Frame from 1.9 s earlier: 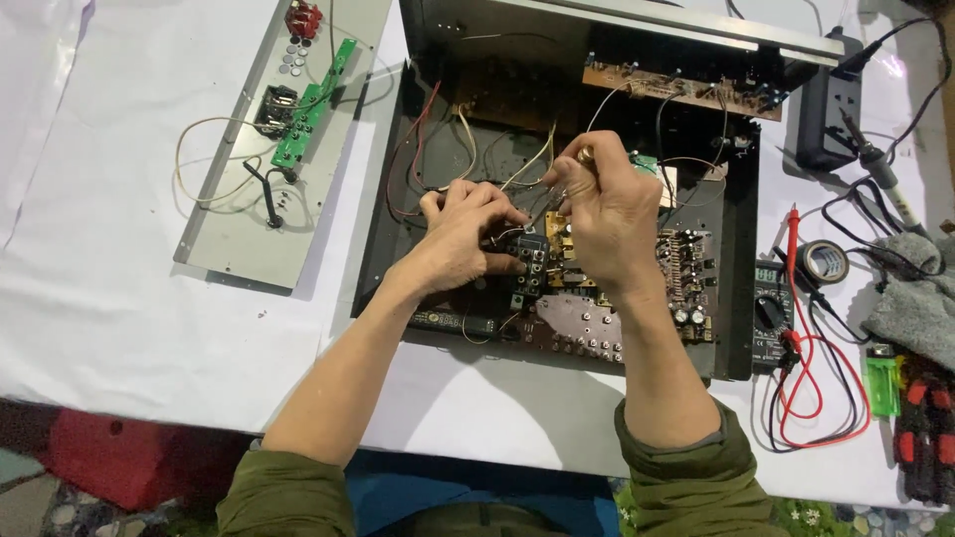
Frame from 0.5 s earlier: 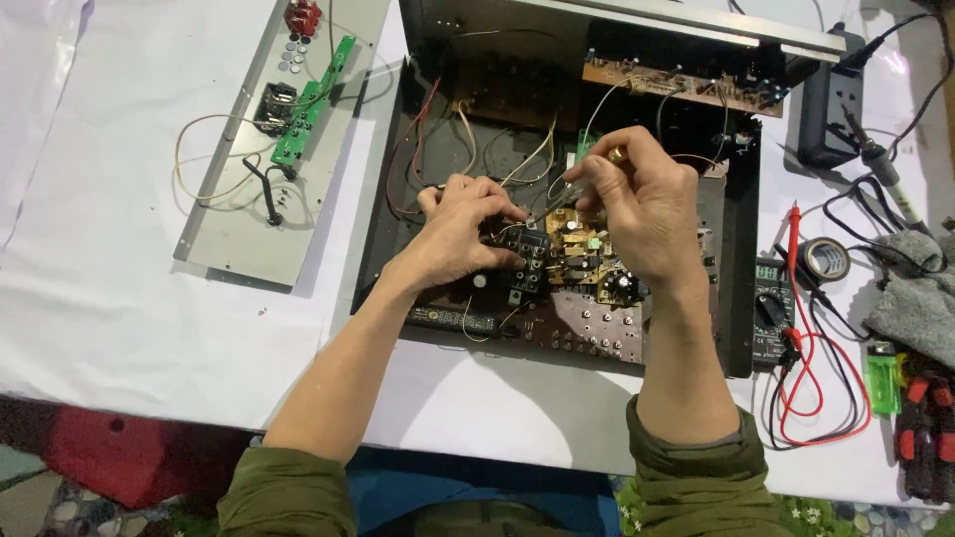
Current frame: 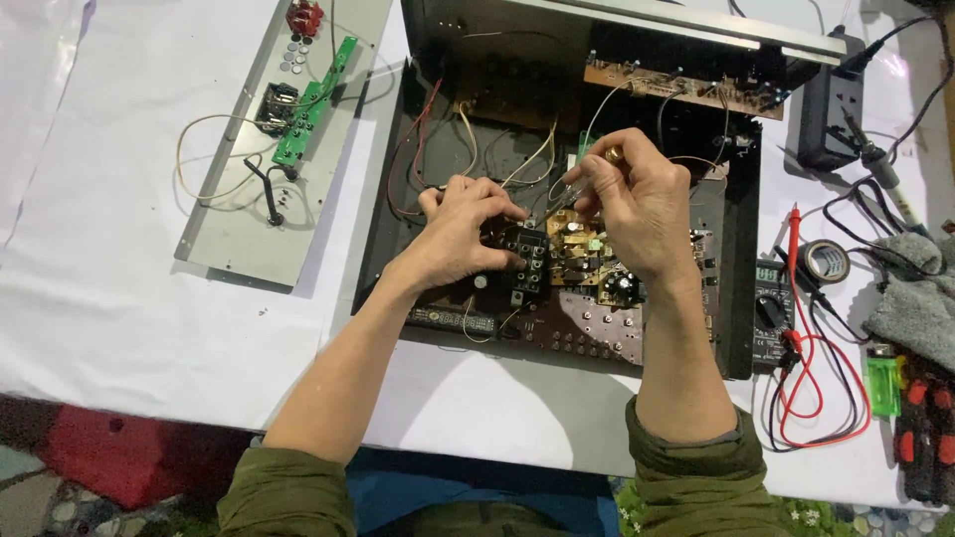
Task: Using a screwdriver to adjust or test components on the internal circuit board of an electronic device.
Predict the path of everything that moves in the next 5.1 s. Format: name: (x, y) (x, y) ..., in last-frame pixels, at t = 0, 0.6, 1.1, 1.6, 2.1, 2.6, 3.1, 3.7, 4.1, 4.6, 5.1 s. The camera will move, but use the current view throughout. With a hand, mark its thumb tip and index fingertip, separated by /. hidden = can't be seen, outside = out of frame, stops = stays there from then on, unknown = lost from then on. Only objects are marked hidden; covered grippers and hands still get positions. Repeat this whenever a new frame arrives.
clear-handled screwdriver with brass cap: (575, 186) (574, 188) (566, 190) (558, 189) (556, 189) (560, 192) (561, 195) (556, 198) (554, 202) (555, 203) (637, 214)
right hand: (587, 155)/(584, 165) (587, 153)/(583, 166) (573, 160)/(574, 151) (559, 175)/(547, 143) (557, 160)/(554, 130) (571, 155)/(570, 156) (566, 180)/(553, 135) (578, 159)/(555, 174) (590, 137)/(578, 187) (620, 125)/(583, 177) (746, 176)/(692, 195)

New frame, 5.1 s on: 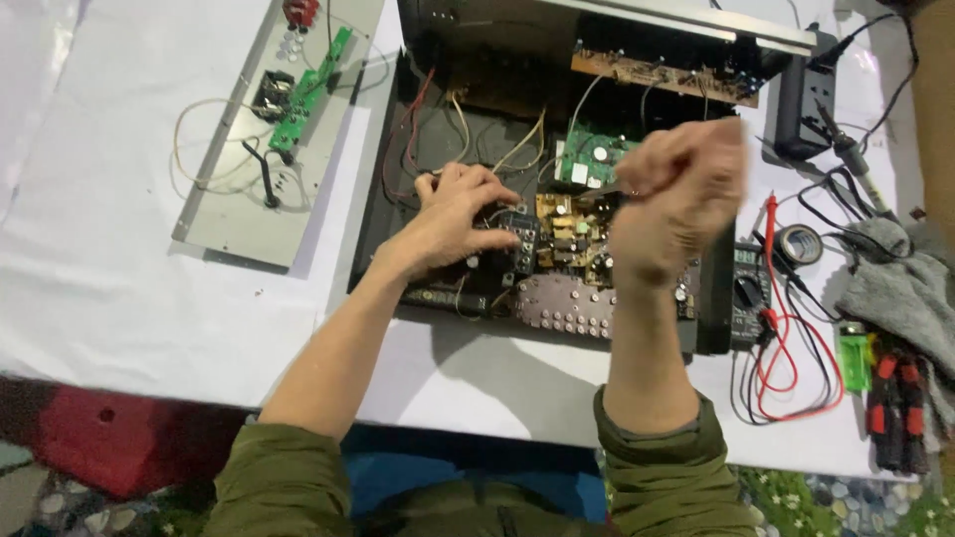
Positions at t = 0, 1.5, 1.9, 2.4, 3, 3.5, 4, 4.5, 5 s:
clear-handled screwdriver with brass cap: (627, 185) (565, 218) (562, 220) (563, 244) (564, 243) stops
left hand: (516, 244)/(512, 205) (491, 272)/(491, 221) (489, 272)/(486, 225) (490, 269)/(495, 228) (502, 248)/(497, 227) (612, 526)/(632, 508) outside (448, 518)/(478, 516) (498, 256)/(507, 211)
right hand: (731, 147)/(679, 166) (609, 200)/(567, 199) (595, 201)/(569, 204) (581, 213)/(559, 229) (584, 210)/(565, 226) (596, 204)/(574, 213) (598, 212)/(578, 224) (601, 203)/(579, 220) (595, 217)/(574, 228)

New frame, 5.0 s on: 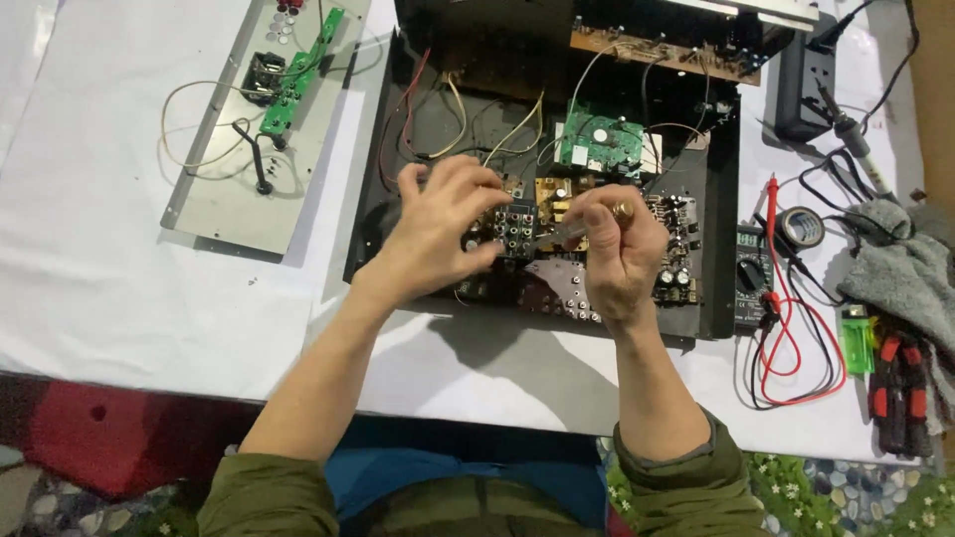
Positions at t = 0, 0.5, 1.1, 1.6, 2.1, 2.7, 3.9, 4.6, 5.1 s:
clear-handled screwdriver with brass cap: (571, 231) (554, 244) (547, 245) (547, 246) (544, 250) (530, 249) (521, 255) (528, 255) (534, 252)
right hand: (594, 203)/(573, 217) (566, 223)/(553, 230) (551, 222)/(551, 232) (551, 222)/(551, 233) (533, 230)/(539, 241) (538, 236)/(512, 202) (526, 247)/(509, 228) (539, 240)/(533, 232) (538, 242)/(523, 229)

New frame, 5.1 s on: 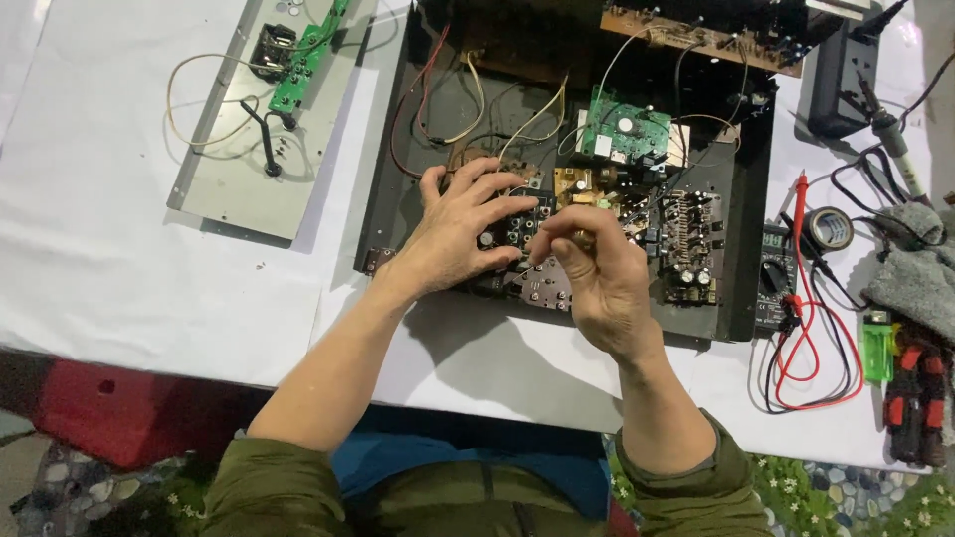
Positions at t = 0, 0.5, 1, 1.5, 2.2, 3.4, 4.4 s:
clear-handled screwdriver with brass cap: (555, 251) (547, 253) (555, 249) (563, 246) hidden (566, 239) (585, 247)
right hand: (560, 240)/(545, 225) (589, 225)/(547, 247) (504, 248)/(527, 294) (601, 205)/(582, 192) (513, 273)/(491, 298) (596, 185)/(570, 184) (585, 210)/(611, 250)

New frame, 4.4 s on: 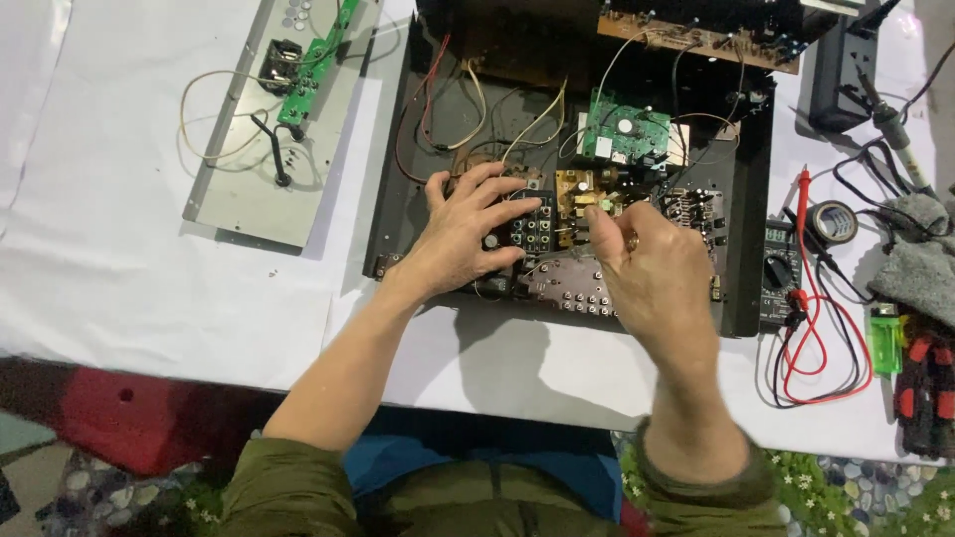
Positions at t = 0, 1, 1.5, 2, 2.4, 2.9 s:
clear-handled screwdriver with brass cap: (588, 246) (589, 256) (587, 257) (568, 254) stops
right hand: (587, 210)/(613, 248) (592, 277)/(600, 272) (591, 265)/(596, 259) (573, 251)/(586, 256) (540, 298)/(551, 307) (618, 200)/(587, 210)

